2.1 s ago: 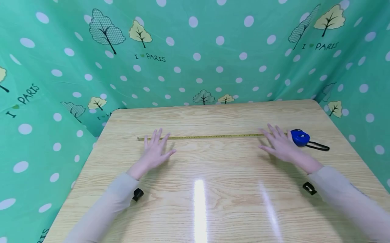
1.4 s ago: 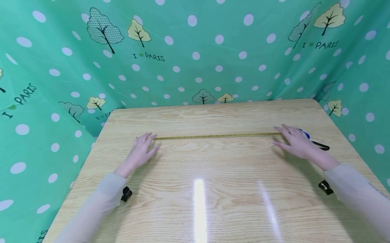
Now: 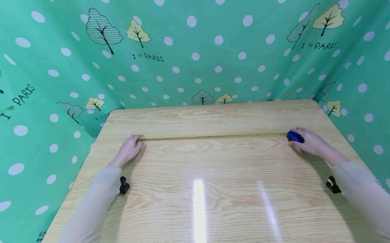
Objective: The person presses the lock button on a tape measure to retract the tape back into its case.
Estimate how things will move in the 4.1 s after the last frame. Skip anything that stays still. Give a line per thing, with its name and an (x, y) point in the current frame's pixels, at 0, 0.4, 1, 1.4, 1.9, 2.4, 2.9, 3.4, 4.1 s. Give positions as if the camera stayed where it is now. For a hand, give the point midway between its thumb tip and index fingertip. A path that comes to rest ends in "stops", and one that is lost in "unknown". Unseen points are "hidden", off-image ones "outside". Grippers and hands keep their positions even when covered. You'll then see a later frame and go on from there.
left hand: (140, 138) (141, 140) (140, 140) (138, 139) (133, 139) (130, 139) (129, 140) (131, 142) (135, 141)
right hand: (290, 136) (292, 138) (294, 139) (295, 137) (294, 140) (295, 142) (296, 146) (295, 148) (287, 140)

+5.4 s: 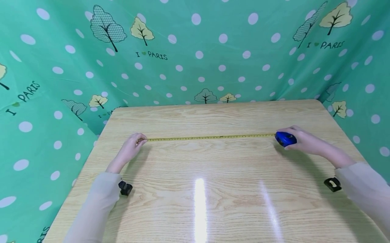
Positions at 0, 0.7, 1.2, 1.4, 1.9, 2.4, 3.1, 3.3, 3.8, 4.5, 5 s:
blue tape measure: (285, 139) (281, 140) (279, 141) (277, 141) (275, 141) (272, 142) (267, 143) (266, 143) (264, 143) (262, 144) (261, 144)
left hand: (143, 141) (147, 141) (151, 141) (152, 141) (154, 141) (157, 142) (163, 141) (164, 142) (166, 143) (171, 143) (172, 144)
right hand: (282, 140) (277, 141) (275, 141) (274, 142) (270, 142) (267, 143) (263, 143) (262, 144) (260, 144) (258, 144) (256, 145)

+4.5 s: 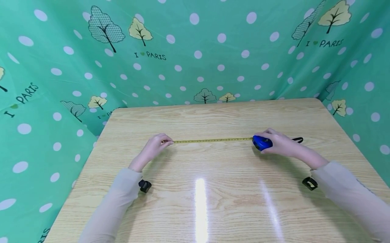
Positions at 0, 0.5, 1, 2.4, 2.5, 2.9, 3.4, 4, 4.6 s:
blue tape measure: (262, 143) (260, 144) (258, 144) (255, 143) (254, 143) (252, 143) (249, 143) (248, 144) (246, 145)
left hand: (171, 144) (171, 145) (174, 145) (177, 144) (177, 144) (179, 143) (182, 142) (184, 143) (187, 144)
right hand: (258, 143) (256, 144) (254, 144) (250, 144) (249, 144) (248, 144) (245, 145) (243, 145) (241, 146)

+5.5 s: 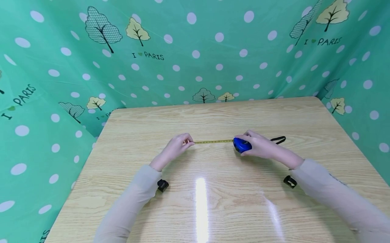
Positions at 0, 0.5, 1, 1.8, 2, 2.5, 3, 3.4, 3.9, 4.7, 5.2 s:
blue tape measure: (242, 145) (240, 146) (237, 146) (232, 148) (231, 148) (229, 150) (228, 150) (227, 152) (235, 147) (238, 142) (237, 142)
left hand: (191, 144) (193, 145) (195, 145) (203, 146) (204, 146) (209, 147) (212, 147) (213, 147) (203, 146) (190, 147) (185, 148)
right hand: (237, 147) (234, 147) (231, 148) (226, 150) (226, 150) (224, 151) (223, 152) (223, 153) (231, 149) (233, 144) (232, 144)

